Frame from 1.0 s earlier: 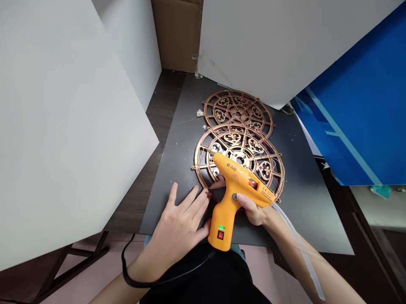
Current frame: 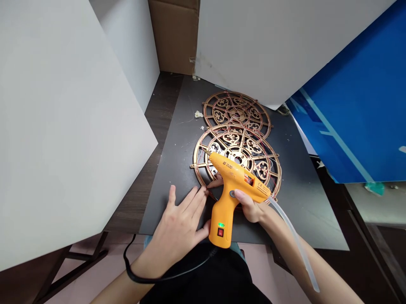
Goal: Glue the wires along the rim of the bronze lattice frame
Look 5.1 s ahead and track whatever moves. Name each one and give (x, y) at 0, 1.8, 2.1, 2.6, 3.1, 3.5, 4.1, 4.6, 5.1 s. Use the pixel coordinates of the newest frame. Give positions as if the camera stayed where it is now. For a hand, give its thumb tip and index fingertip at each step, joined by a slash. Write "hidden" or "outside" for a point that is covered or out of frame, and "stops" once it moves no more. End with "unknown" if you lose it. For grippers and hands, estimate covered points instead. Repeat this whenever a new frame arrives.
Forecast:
orange hot glue gun: (234, 185) hidden hidden hidden hidden (286, 200) (259, 208) stops

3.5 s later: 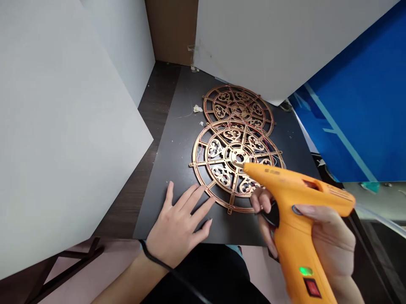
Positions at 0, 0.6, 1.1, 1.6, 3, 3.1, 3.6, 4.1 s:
orange hot glue gun: (296, 205) (264, 211) (263, 210) (262, 209) (281, 220) (268, 217) (260, 217) (259, 217)
right hand: (297, 206)/(273, 204) (248, 217)/(242, 227) (246, 216)/(243, 229) (244, 213)/(244, 229) (276, 229)/(257, 228) (261, 226)/(248, 226) (244, 223)/(238, 234) (241, 222)/(238, 236)

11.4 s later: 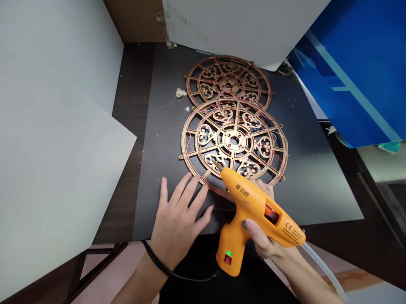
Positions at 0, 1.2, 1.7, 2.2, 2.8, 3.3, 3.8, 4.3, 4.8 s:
orange hot glue gun: (252, 209) (252, 208) (252, 208) (252, 209) (239, 211) stops
right hand: (243, 215)/(227, 200) (247, 214)/(230, 195) (245, 216)/(227, 192) (242, 215)/(236, 200) (232, 217)/(232, 203) (234, 212)/(232, 208) (234, 216)/(230, 201) stops

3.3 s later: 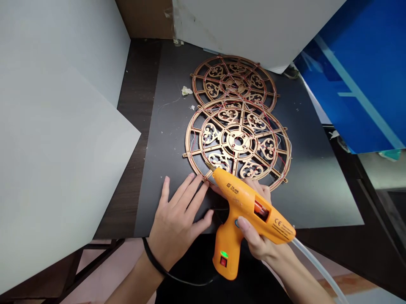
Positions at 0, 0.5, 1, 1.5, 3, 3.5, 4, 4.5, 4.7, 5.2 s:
right hand: (238, 212)/(235, 208) (239, 215)/(233, 201) (239, 213)/(234, 199) (239, 214)/(234, 201) (238, 211)/(233, 203) (238, 211)/(238, 209) (238, 211)/(236, 207) (238, 210)/(239, 208) (238, 209)/(236, 206) (237, 210)/(234, 203)

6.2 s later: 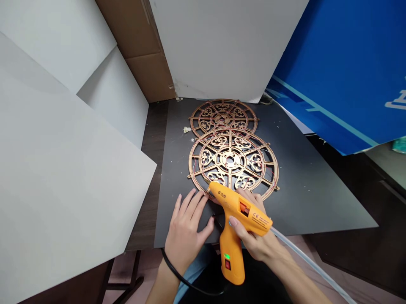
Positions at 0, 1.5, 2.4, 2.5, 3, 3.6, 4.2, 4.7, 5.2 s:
orange hot glue gun: (235, 215) (236, 215) (236, 214) (236, 215) (248, 216) (245, 217) stops
right hand: (231, 214)/(228, 209) (232, 214)/(230, 209) (233, 213)/(232, 211) (233, 213)/(231, 211) (241, 217)/(225, 208) (240, 217)/(232, 208) (238, 216)/(232, 208) (239, 216)/(232, 201) (239, 216)/(229, 204)

